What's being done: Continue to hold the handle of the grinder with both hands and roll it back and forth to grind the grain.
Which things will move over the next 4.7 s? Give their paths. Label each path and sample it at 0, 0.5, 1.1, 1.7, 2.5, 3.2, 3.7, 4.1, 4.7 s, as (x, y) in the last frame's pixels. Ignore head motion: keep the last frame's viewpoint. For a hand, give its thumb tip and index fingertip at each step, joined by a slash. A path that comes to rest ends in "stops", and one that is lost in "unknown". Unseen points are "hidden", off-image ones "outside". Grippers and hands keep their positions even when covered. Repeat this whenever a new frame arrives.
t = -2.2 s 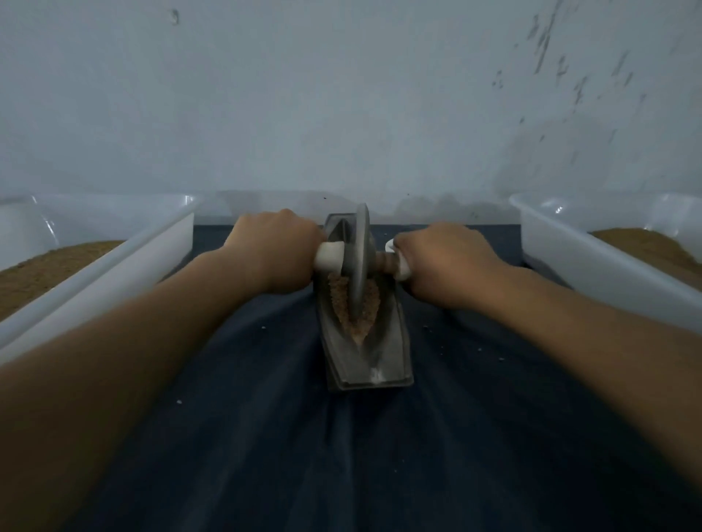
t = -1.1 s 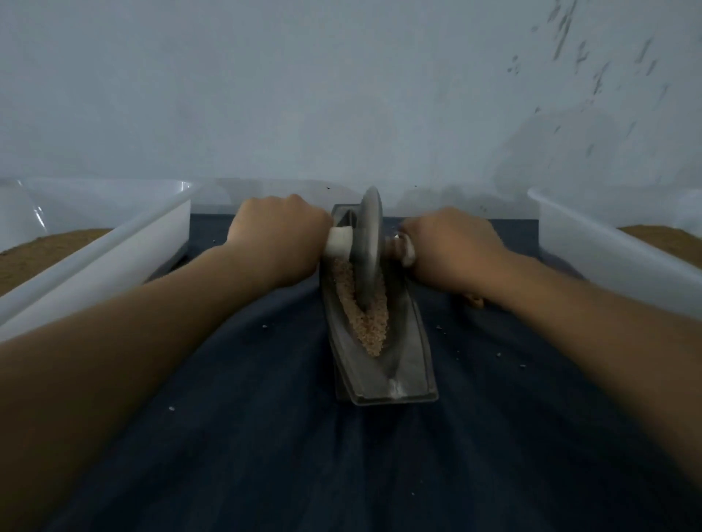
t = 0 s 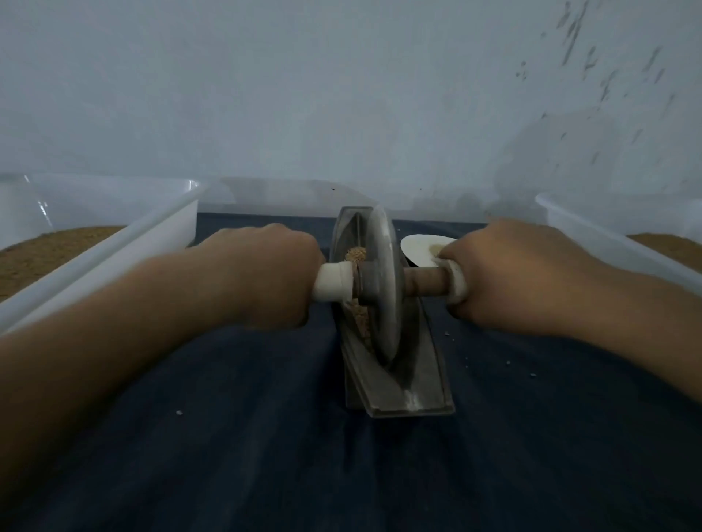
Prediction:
metal grinding wheel with handles: (383, 282) (370, 256) (368, 253) (374, 247) (379, 279) (383, 274) (385, 283) (379, 244) (380, 248)
left hand: (298, 310)/(294, 288) (306, 273)/(306, 266) (305, 277)/(308, 268) (314, 258)/(312, 251) (303, 295)/(294, 288) (298, 284)/(291, 274) (293, 289)/(290, 279) (314, 248)/(314, 240) (320, 254)/(316, 243)
right hand: (458, 299)/(447, 279) (433, 266)/(444, 263) (427, 263)/(433, 256) (422, 257)/(436, 257) (459, 300)/(467, 288) (448, 291)/(464, 285) (457, 290)/(473, 286) (422, 262)/(433, 262) (418, 259)/(431, 256)

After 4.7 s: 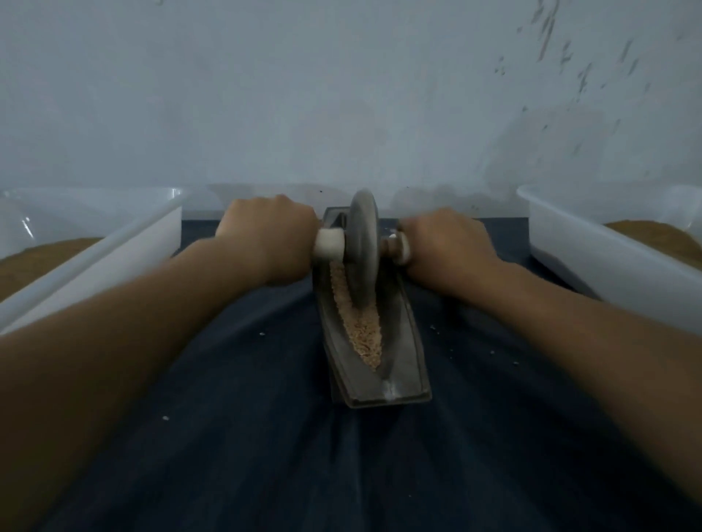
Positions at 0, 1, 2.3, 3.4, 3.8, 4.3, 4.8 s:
metal grinding wheel with handles: (363, 247) (356, 231) (353, 227) (357, 229) (375, 275) (366, 261) (358, 240)
left hand: (303, 255)/(300, 245) (304, 231)/(304, 222) (304, 241)/(304, 231) (299, 227)/(302, 223) (291, 282)/(291, 270) (298, 263)/(296, 254) (297, 246)/(295, 236)
right hand: (401, 255)/(413, 252) (391, 243)/(394, 237) (403, 223)/(400, 218) (400, 243)/(402, 239) (444, 303)/(432, 286) (422, 271)/(430, 266) (404, 248)/(411, 246)

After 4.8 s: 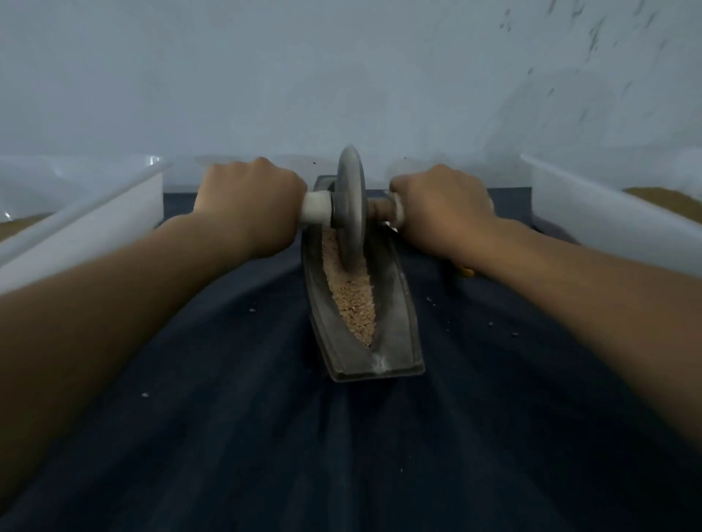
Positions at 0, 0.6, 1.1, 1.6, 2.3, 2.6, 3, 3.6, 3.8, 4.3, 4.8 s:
metal grinding wheel with handles: (351, 208) (352, 204) (342, 201) (344, 211) (345, 191) (349, 258) (348, 203) (344, 204) (369, 253) (352, 215) (333, 193)
left hand: (285, 215)/(284, 205) (291, 199)/(293, 195) (290, 208)/(287, 204) (284, 217)/(283, 212) (293, 201)/(289, 190) (273, 263)/(269, 250) (288, 212)/(284, 207) (290, 214)/(286, 208) (264, 265)/(263, 254) (286, 214)/(286, 209) (285, 211)/(284, 205)
right hand: (400, 217)/(407, 214) (397, 218)/(402, 216) (395, 206)/(393, 198) (393, 211)/(395, 207) (398, 205)/(395, 194) (440, 258)/(437, 242) (392, 213)/(397, 208) (396, 209)/(394, 201) (435, 264)/(444, 254) (403, 219)/(408, 214) (396, 192)/(389, 187)

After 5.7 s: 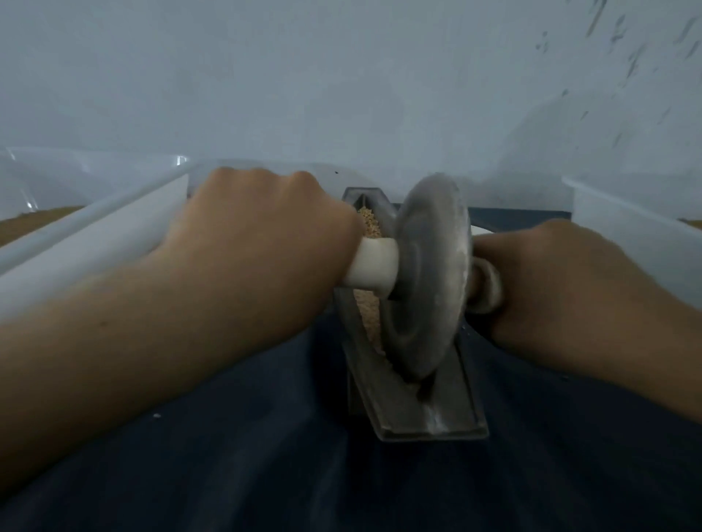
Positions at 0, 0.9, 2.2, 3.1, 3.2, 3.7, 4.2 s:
metal grinding wheel with handles: (426, 276) (370, 208) (377, 230) (382, 241) (365, 209) (376, 229) (393, 258)
left hand: (294, 257)/(298, 249) (306, 229)/(304, 215) (312, 244)/(312, 231) (309, 239)/(310, 232) (317, 223)/(314, 216) (313, 232)/(309, 231) (304, 262)/(300, 255)
right hand: (473, 293)/(475, 283) (429, 213)/(423, 205) (430, 235)/(445, 238) (442, 239)/(452, 237) (431, 211)/(427, 211) (428, 231)/(429, 227) (468, 261)/(478, 252)

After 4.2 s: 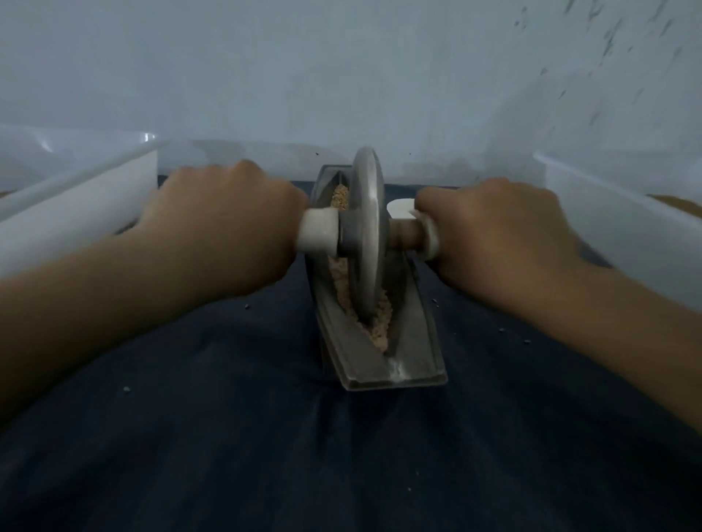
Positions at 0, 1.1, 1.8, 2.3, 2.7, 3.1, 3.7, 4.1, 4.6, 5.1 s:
metal grinding wheel with handles: (366, 233) (376, 238) (364, 232) (372, 238) (351, 194) (351, 195) (345, 198) (367, 229) (360, 215) (337, 192)
left hand: (278, 238)/(274, 231) (268, 240)/(271, 229) (281, 231)/(277, 230) (271, 248)/(268, 235) (294, 200)/(293, 193) (290, 198)/(287, 192) (286, 203)/(279, 202) (273, 247)/(269, 236) (291, 221)/(291, 210) (285, 219)/(281, 211)
right hand: (440, 235)/(449, 225) (449, 250)/(455, 237) (441, 245)/(445, 230) (447, 258)/(454, 239) (406, 204)/(406, 200) (407, 202)/(403, 196) (414, 200)/(408, 194) (447, 248)/(452, 234) (418, 223)/(425, 217) (416, 191)/(408, 189)

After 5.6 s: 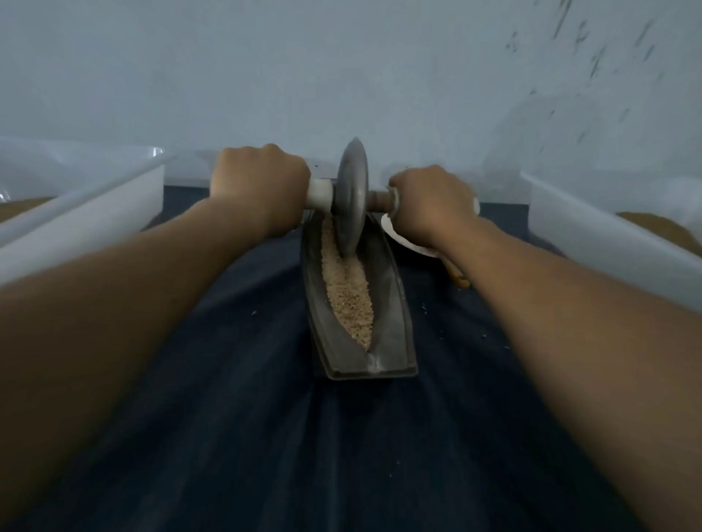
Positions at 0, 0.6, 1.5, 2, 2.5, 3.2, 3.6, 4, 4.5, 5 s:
metal grinding wheel with handles: (351, 197) (339, 198) (353, 249) (348, 241) (337, 215) (351, 236) (350, 197) (364, 240) (367, 249) (360, 240)
left hand: (286, 197)/(286, 192) (286, 205)/(283, 201) (266, 261)/(263, 252) (272, 247)/(267, 242) (273, 233)/(272, 228) (264, 246)/(263, 243) (280, 199)/(281, 193) (271, 237)/(273, 228) (260, 251)/(256, 246) (272, 236)/(269, 229)
right hand: (399, 210)/(396, 207) (400, 201)/(393, 195) (426, 262)/(420, 239) (412, 239)/(409, 229) (409, 211)/(403, 205) (418, 234)/(413, 231) (398, 207)/(393, 202) (430, 249)/(431, 241) (439, 265)/(444, 254) (426, 243)/(439, 242)

